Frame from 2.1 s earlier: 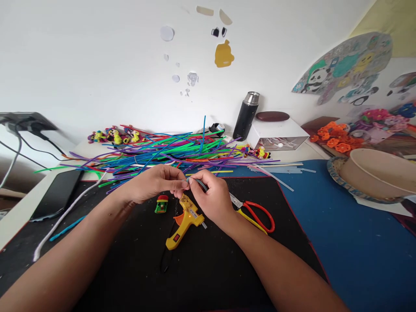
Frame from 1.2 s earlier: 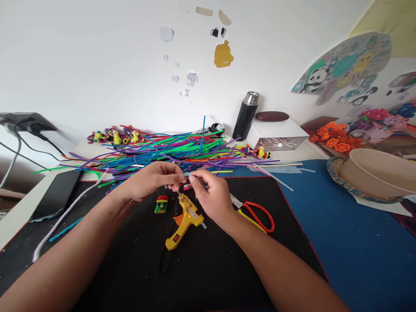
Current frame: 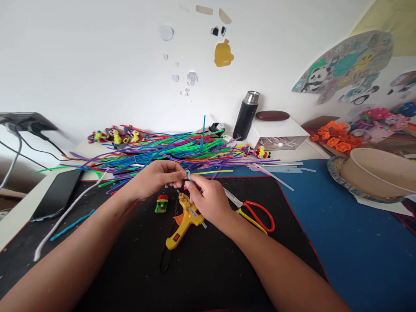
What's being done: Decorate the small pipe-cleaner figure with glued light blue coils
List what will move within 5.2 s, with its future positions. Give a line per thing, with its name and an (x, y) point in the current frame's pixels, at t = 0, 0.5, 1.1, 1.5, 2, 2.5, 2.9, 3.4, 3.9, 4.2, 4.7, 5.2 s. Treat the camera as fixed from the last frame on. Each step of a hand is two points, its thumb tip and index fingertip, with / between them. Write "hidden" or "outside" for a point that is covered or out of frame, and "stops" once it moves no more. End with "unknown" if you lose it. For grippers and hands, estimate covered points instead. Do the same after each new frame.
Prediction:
left hand: (192, 176)/(184, 182) (180, 167)/(176, 178) (183, 170)/(178, 177) (183, 169)/(177, 176) (180, 164)/(178, 175) (186, 178)/(182, 180) (188, 175)/(180, 178) (189, 175)/(183, 178) (190, 175)/(184, 179) (189, 173)/(184, 178) (185, 173)/(188, 173) (187, 174)/(186, 174)
right hand: (186, 182)/(182, 186) (189, 178)/(184, 182) (187, 178)/(184, 178) (191, 170)/(183, 180) (191, 171)/(188, 179) (189, 175)/(189, 184) (190, 172)/(188, 182) (188, 174)/(185, 184) (188, 175)/(186, 185) (188, 175)/(186, 184) (188, 176)/(186, 186) (187, 177)/(186, 182)

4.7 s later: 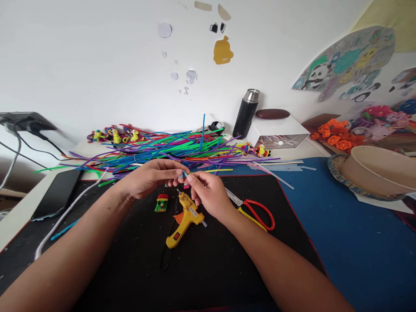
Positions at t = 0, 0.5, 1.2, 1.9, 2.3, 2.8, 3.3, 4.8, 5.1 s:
short light blue pipe cleaner: (185, 174) (185, 174) (184, 177) (185, 178) (183, 181) (184, 183) (185, 182) (188, 176) (189, 175)
left hand: (185, 172)/(188, 172) (187, 173)/(186, 173) (186, 175)/(181, 179) (186, 177)/(182, 182) (186, 180)/(181, 184) stops

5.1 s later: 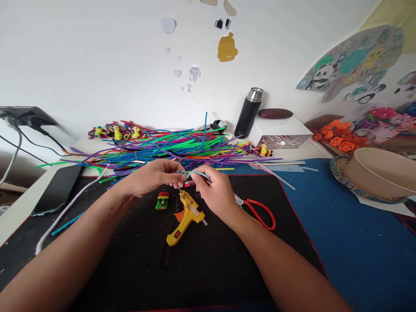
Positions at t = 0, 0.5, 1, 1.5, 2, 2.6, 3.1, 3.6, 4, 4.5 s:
left hand: (190, 180)/(185, 183) (191, 180)/(186, 182) (191, 179)/(184, 182) (192, 177)/(185, 182) (188, 169)/(186, 177) (188, 169)/(185, 176) (194, 173)/(187, 178) stops

